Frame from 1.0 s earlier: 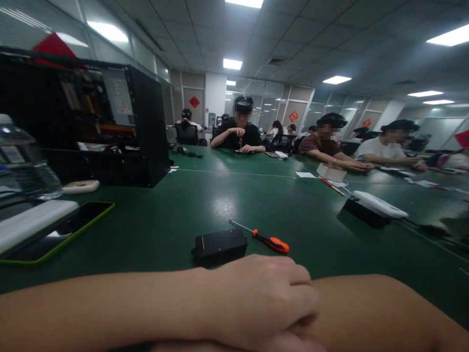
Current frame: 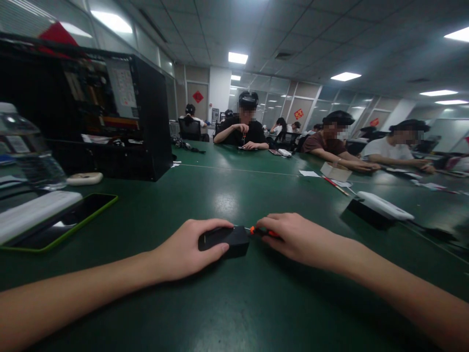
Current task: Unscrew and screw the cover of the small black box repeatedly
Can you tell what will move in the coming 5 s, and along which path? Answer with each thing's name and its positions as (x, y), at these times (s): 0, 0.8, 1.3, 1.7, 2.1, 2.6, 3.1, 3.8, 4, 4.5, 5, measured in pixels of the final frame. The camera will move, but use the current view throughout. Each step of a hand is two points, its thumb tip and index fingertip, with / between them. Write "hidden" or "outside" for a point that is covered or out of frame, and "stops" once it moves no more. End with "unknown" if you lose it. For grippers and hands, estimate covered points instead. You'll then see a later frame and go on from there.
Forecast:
orange and black screwdriver: (258, 222) (248, 196) (246, 198) (249, 201) (245, 200) (247, 201) (245, 203) (233, 210) (233, 210) (232, 212) (224, 214)

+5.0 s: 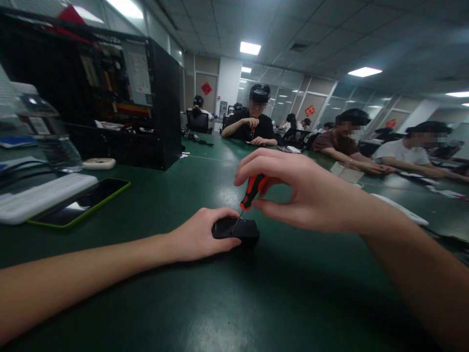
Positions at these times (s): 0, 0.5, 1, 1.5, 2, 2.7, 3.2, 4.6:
orange and black screwdriver: (247, 201) (252, 205) (249, 206) (251, 208) (253, 214) (257, 220) (260, 232) hidden
right hand: (257, 202)/(238, 189) (255, 202)/(239, 190) (258, 205)/(239, 193) (257, 203)/(244, 201) (265, 213)/(252, 218) (267, 217)/(259, 228) (271, 230)/(272, 242) unknown

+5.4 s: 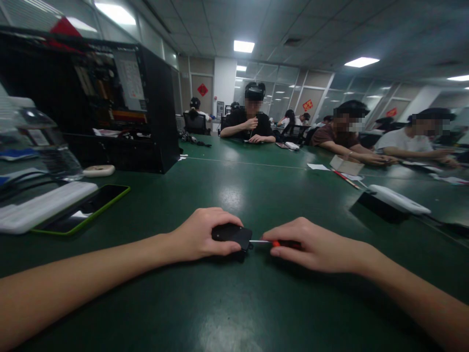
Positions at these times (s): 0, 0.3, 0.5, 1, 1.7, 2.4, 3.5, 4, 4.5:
orange and black screwdriver: (279, 243) (276, 243) (272, 236) (264, 235) (260, 231) (268, 230) stops
small black box with green circuit board: (231, 241) (231, 240) (231, 240) (227, 240) (234, 245) (235, 245) (234, 242) (391, 213) (450, 242)
flat black box cover: (231, 233) (231, 231) (231, 231) (227, 228) (234, 233) (235, 233) (223, 191) (238, 217) (243, 220)
left hand: (239, 247)/(242, 229) (239, 243)/(242, 227) (240, 243)/(242, 227) (224, 243)/(230, 223) (231, 246)/(236, 226) (234, 247)/(238, 227) (218, 187)/(226, 199) (239, 227)/(240, 209) (238, 220)/(241, 209)
right hand: (271, 254)/(260, 252) (267, 250)/(262, 248) (268, 239)/(256, 230) (263, 235)/(254, 228) (260, 233)/(247, 226) (266, 235)/(255, 228) (226, 268)/(223, 229) (388, 221)/(381, 195) (435, 232)/(447, 231)

